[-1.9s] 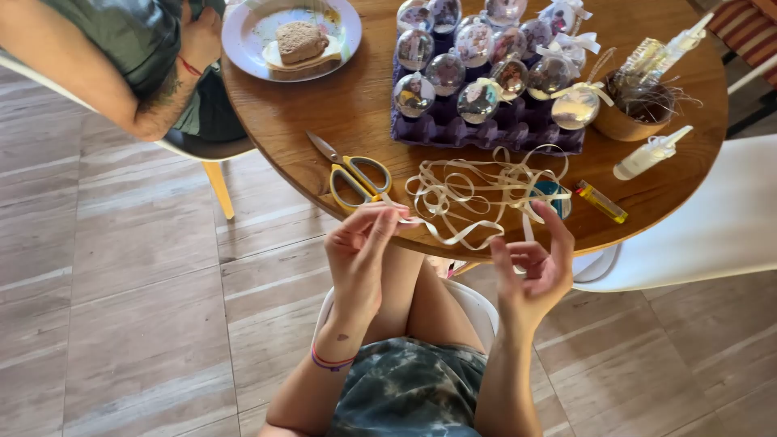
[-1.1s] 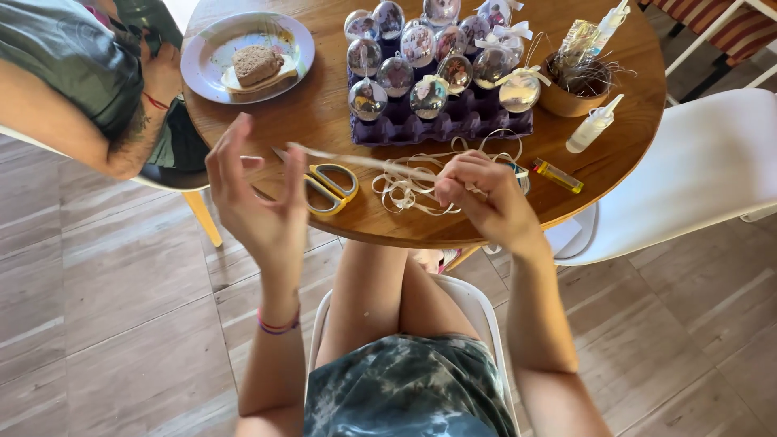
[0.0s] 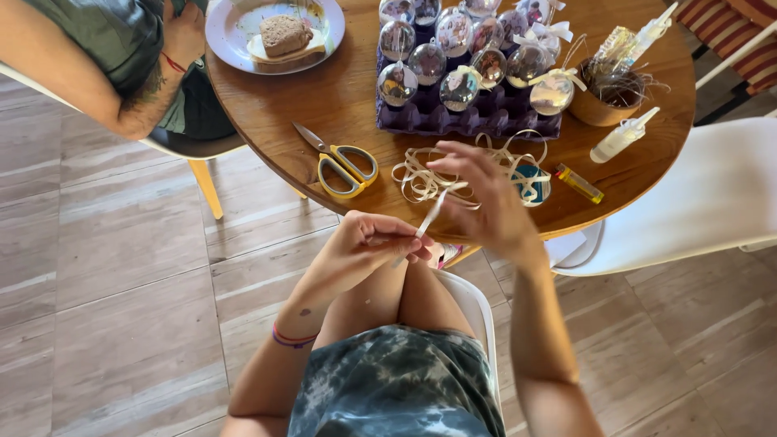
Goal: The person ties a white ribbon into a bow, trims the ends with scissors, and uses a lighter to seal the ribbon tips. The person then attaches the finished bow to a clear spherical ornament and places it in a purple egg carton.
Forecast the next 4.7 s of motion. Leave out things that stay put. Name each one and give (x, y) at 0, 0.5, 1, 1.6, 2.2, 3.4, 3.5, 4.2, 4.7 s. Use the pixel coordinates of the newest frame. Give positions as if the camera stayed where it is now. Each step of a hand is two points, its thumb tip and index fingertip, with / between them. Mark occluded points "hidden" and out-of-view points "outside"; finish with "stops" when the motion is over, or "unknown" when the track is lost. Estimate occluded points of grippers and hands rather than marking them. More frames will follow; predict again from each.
white satin ribbon: (431, 215) (413, 221) (414, 222) (419, 219) (424, 210) (449, 205) (453, 208) (447, 215) (439, 218)
left hand: (424, 247)/(434, 245) (414, 233)/(413, 225) (414, 224)/(410, 214) (419, 241)/(419, 231) (428, 221)/(425, 210) (456, 215)/(454, 208) (459, 219)/(458, 214) (458, 226)/(449, 216) (453, 235)/(448, 223)
right hand: (435, 201)/(430, 169) (418, 229)/(421, 218) (417, 231)/(422, 224) (432, 217)/(431, 211) (427, 223)/(434, 219) (448, 294)/(466, 287) (464, 238)/(484, 207) (447, 220)/(458, 217) (444, 226)/(457, 223)

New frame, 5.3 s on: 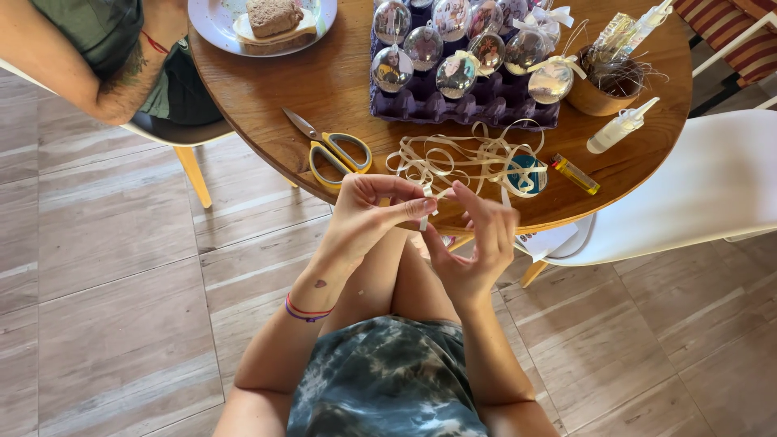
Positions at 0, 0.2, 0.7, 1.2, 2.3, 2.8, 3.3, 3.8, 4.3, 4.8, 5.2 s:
white satin ribbon: (432, 195) (431, 193) (418, 184) (435, 185) (444, 193) (447, 191) (437, 194) (446, 193) (444, 190) (448, 193) (445, 201)
left hand: (440, 208)/(435, 201) (439, 202)/(435, 196) (399, 169)/(406, 168) (419, 190)/(427, 199) (436, 193)/(438, 200) (431, 188)/(445, 183) (432, 192)/(431, 175) (439, 192)/(443, 198) (441, 195)/(439, 192) (435, 202)/(434, 201) (438, 193)/(445, 198)
right hand: (418, 212)/(456, 185) (430, 204)/(435, 209) (436, 204)/(420, 200) (437, 181)/(447, 160) (440, 205)/(445, 200) (438, 208)/(434, 210) (444, 207)/(441, 214) (445, 206)/(440, 208) (445, 204)/(444, 204) (442, 200)/(444, 197) (441, 206)/(442, 210)

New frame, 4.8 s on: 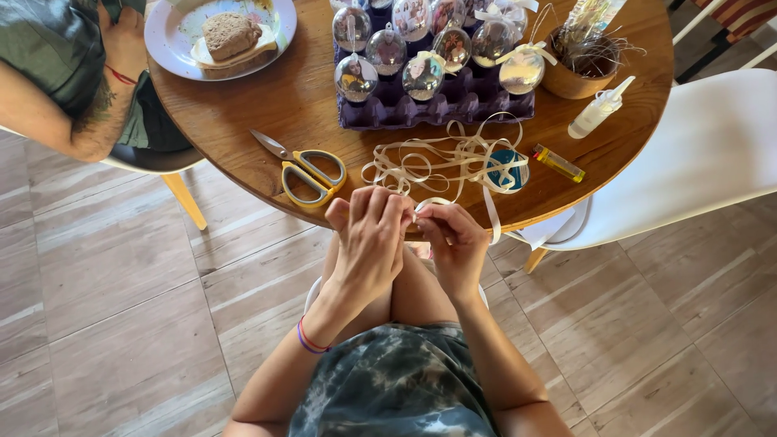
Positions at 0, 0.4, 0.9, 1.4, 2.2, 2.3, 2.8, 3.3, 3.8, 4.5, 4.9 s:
white satin ribbon: (422, 206) (422, 214) (418, 212) (411, 226) (412, 220) (413, 222) (416, 223) (399, 213) (405, 224) (405, 227) (404, 231)
left hand: (410, 218)/(408, 218) (410, 211)/(419, 214) (403, 223)/(406, 221) (401, 220)/(405, 216) (423, 236)/(419, 226) (422, 238)/(418, 228) (427, 240)/(423, 229) (409, 225)/(411, 213) (406, 234)/(393, 220) (405, 238)/(398, 219) (404, 237)/(402, 222)
right hand: (418, 214)/(420, 211) (419, 220)/(420, 224) (417, 225)/(418, 224) (426, 229)/(420, 229) (421, 219)/(415, 212) (422, 214)/(416, 215) (430, 196)/(423, 205) (423, 228)/(429, 221) (422, 230)/(432, 224) (426, 230)/(455, 231) (421, 234)/(449, 229)

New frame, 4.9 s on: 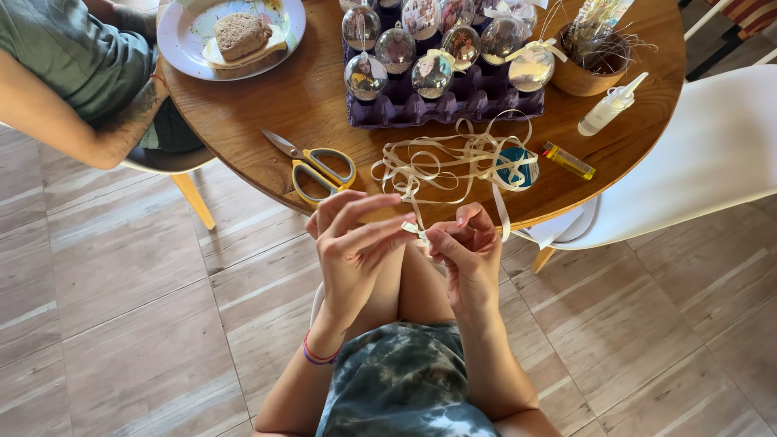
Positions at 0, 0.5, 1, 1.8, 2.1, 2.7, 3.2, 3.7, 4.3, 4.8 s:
white satin ribbon: (414, 227) (404, 219) (393, 215) (401, 222) (402, 222) (406, 221) (401, 220) (400, 230) (396, 234) (400, 225)
left hand: (415, 232)/(413, 217) (409, 224)/(398, 205) (401, 217)/(393, 213) (405, 230)/(396, 221) (398, 228)/(394, 222) (401, 232)/(401, 219) (391, 222)/(393, 213) (387, 216)/(383, 219) (380, 217)/(374, 215) (383, 235)/(384, 239)
right hand: (431, 230)/(458, 225) (401, 239)/(423, 218) (401, 231)/(404, 232) (418, 224)/(415, 212) (421, 221)/(419, 223) (407, 229)/(414, 223) (403, 233)/(410, 227) (397, 243)/(406, 236) (395, 246)/(402, 240) (409, 230)/(410, 232)

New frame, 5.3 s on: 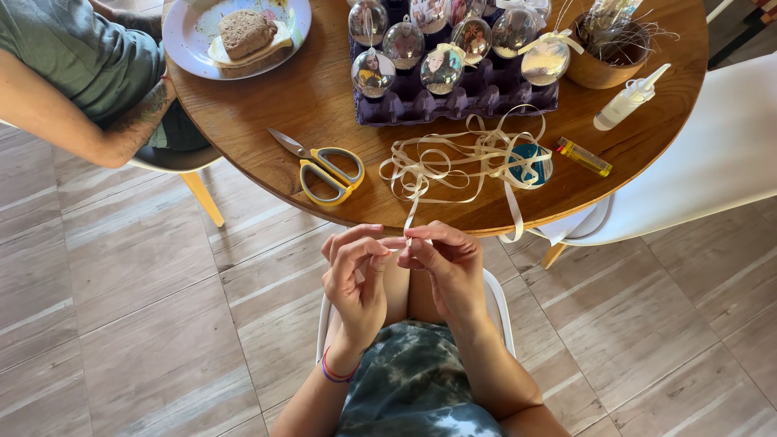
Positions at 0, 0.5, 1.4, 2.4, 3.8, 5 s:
left hand: (387, 248)/(388, 255) (409, 243)/(396, 229) (399, 232)/(396, 231) (417, 237)/(388, 209) (406, 230)/(404, 222) (411, 247)/(412, 239)
right hand: (411, 239)/(408, 234) (413, 232)/(411, 231) (422, 232)/(461, 243) (421, 234)/(447, 237) (401, 255)/(409, 250) (424, 234)/(428, 235)

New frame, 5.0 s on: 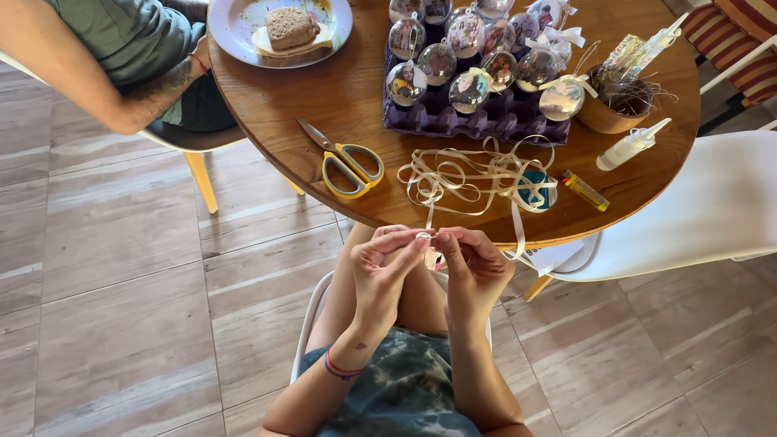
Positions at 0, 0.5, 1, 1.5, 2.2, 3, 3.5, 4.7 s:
left hand: (429, 240)/(429, 233) (410, 238)/(417, 236) (418, 233)/(423, 249) (420, 235)/(427, 252) (437, 243)/(423, 228) (433, 246)/(432, 241) (424, 246)/(430, 247) (427, 240)/(423, 240)
right hand: (440, 231)/(442, 233) (445, 233)/(445, 237) (437, 236)/(440, 239) (442, 236)/(441, 242) (444, 231)/(442, 236) (435, 247)/(436, 245) (426, 242)/(433, 240) (437, 232)/(436, 235)

